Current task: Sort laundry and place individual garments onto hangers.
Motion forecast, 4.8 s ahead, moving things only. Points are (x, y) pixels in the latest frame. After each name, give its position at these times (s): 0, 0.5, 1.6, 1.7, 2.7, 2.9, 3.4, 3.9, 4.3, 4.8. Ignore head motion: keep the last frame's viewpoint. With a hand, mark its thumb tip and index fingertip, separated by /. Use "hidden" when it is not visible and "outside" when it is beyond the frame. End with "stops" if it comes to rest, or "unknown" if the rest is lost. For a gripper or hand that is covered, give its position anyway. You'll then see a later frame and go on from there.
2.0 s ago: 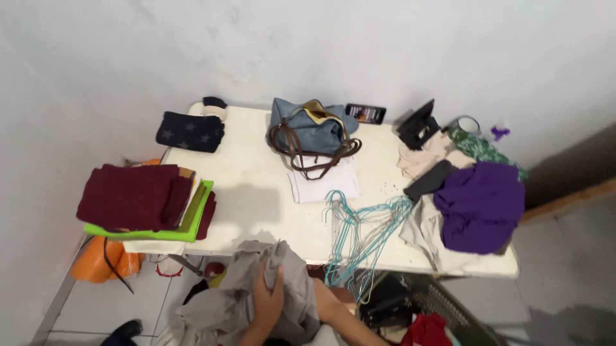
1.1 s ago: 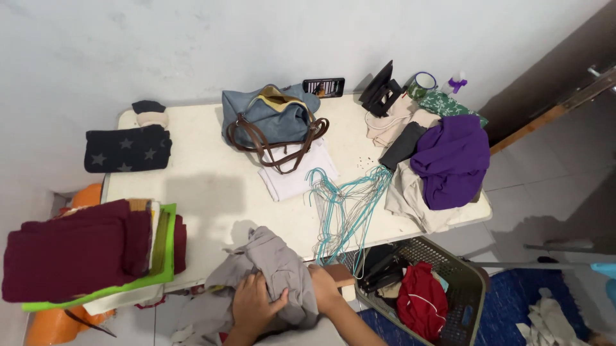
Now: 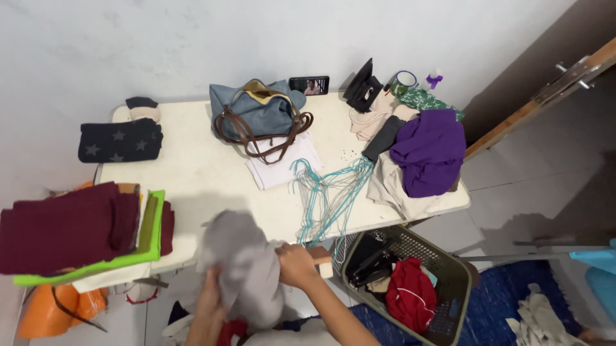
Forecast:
grey button-up shirt: (243, 269) outside outside outside (457, 318) (450, 307) (455, 311) (432, 307) (416, 303) (432, 316)
wooden chair with white frame: (313, 259) (284, 280) stops
left hand: (214, 270)/(225, 265) outside outside outside/(451, 326) (480, 295)/(452, 296) (488, 283)/(462, 292) (481, 288)/(473, 287) (456, 290)/(454, 279) (436, 298)/(432, 293) (446, 301)/(427, 295)
right hand: (274, 269)/(277, 261) (262, 343)/outside (578, 335)/(561, 324) (561, 319)/(546, 309) (560, 319)/(556, 310) (562, 321)/(592, 325) (491, 302)/(497, 303) (458, 294)/(450, 290) (444, 288)/(438, 289) (455, 307)/(462, 302)

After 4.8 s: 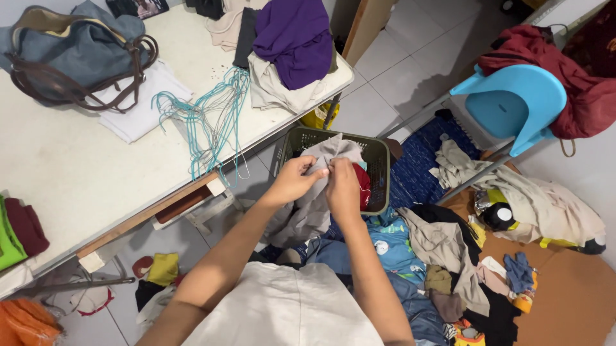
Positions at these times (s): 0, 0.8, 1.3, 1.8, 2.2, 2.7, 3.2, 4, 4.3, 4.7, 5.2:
grey button-up shirt: (316, 190) (314, 190) (319, 188) (316, 185) (307, 172) (319, 152) (311, 154) (146, 196) (164, 201) (151, 184) (151, 192)
left hand: (326, 172)/(311, 175) (326, 175)/(315, 171) (327, 176)/(320, 174) (318, 164)/(311, 167) (312, 155)/(310, 156) (326, 155)/(317, 164) (320, 130)/(315, 141) outside (80, 196)/(93, 183) (131, 184)/(111, 191) (132, 195)/(126, 203)
right hand: (331, 173)/(333, 166) (331, 175)/(334, 168) (330, 175)/(333, 176) (333, 172)/(342, 164) (323, 180)/(327, 177) (319, 186)/(322, 183) (312, 195)/(312, 187) (214, 182)/(208, 177) (172, 237)/(154, 236) (170, 229)/(157, 227) (136, 192)/(134, 183)

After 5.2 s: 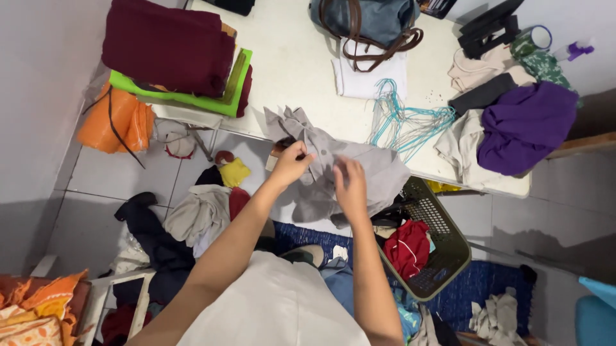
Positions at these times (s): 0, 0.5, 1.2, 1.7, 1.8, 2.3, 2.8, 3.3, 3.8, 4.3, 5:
grey button-up shirt: (337, 171) (334, 175) (337, 178) (338, 177) (338, 176) (338, 164) (336, 161) (331, 164) (327, 162) stops
left hand: (315, 155)/(305, 157) (319, 158)/(315, 153) (316, 155)/(311, 155) (310, 148)/(304, 152) (310, 148)/(303, 151) (324, 80)/(325, 77) (322, 151)/(310, 149) (314, 144)/(306, 149) (306, 142)/(302, 144) (304, 141)/(301, 146) (306, 146)/(307, 140)
right hand: (335, 168)/(338, 159) (322, 158)/(324, 159) (325, 158)/(327, 159) (324, 184)/(329, 180) (329, 188)/(334, 183) (332, 147)/(333, 149) (321, 154)/(320, 158) (320, 156)/(324, 157) (313, 155)/(318, 156) (312, 158)/(319, 156) (307, 163)/(315, 160)

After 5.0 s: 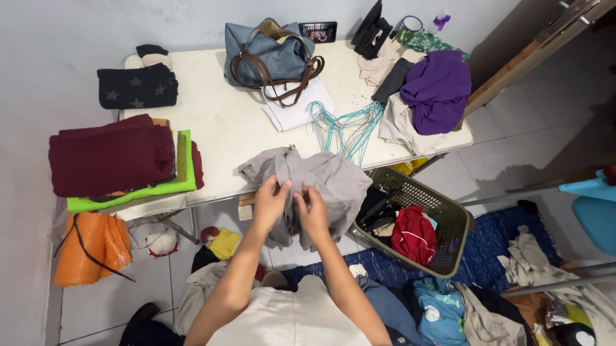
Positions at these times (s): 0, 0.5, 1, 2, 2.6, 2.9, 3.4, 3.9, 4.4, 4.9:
left hand: (289, 182)/(288, 178) (283, 178)/(283, 177) (275, 179)/(277, 181) (295, 193)/(290, 199) (301, 201)/(301, 197) (298, 201)/(299, 197) (300, 198)/(301, 194) (305, 202)/(300, 196) (306, 198)/(301, 194) (297, 190)/(293, 186)
right hand: (295, 195)/(301, 191) (290, 204)/(297, 202) (291, 212)/(297, 207) (296, 212)/(305, 211) (306, 200)/(314, 201) (302, 206)/(309, 204) (305, 200)/(314, 199) (313, 200)/(318, 199) (312, 198)/(314, 194) (300, 200)/(306, 195)

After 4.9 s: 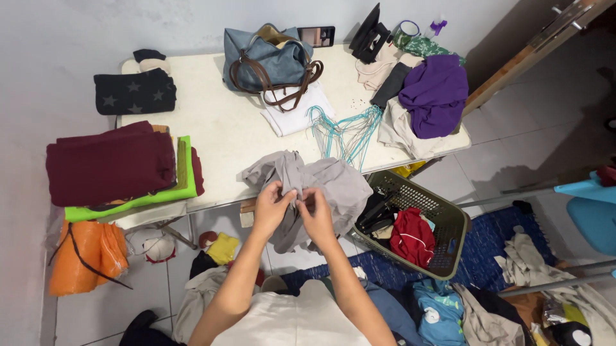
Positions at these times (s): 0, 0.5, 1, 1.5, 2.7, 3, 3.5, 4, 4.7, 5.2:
left hand: (294, 192)/(290, 188) (289, 178)/(285, 174) (278, 169)/(272, 164) (300, 199)/(291, 194) (298, 205)/(297, 202) (296, 204)/(298, 200) (296, 204)/(295, 200) (295, 203)/(293, 199) (295, 200)/(290, 201) (290, 195)/(284, 195)

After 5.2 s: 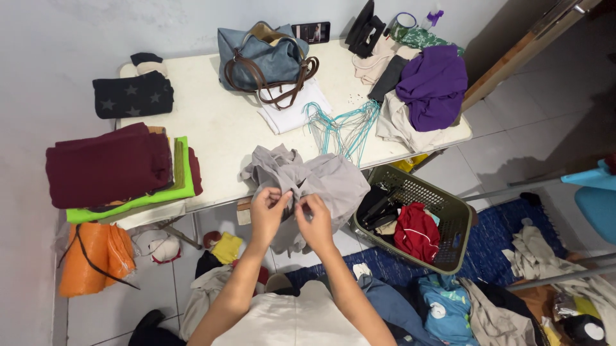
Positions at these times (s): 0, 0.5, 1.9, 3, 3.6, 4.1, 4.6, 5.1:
left hand: (290, 194)/(284, 195) (295, 199)/(295, 198) (281, 193)/(285, 192) (296, 209)/(297, 213) stops

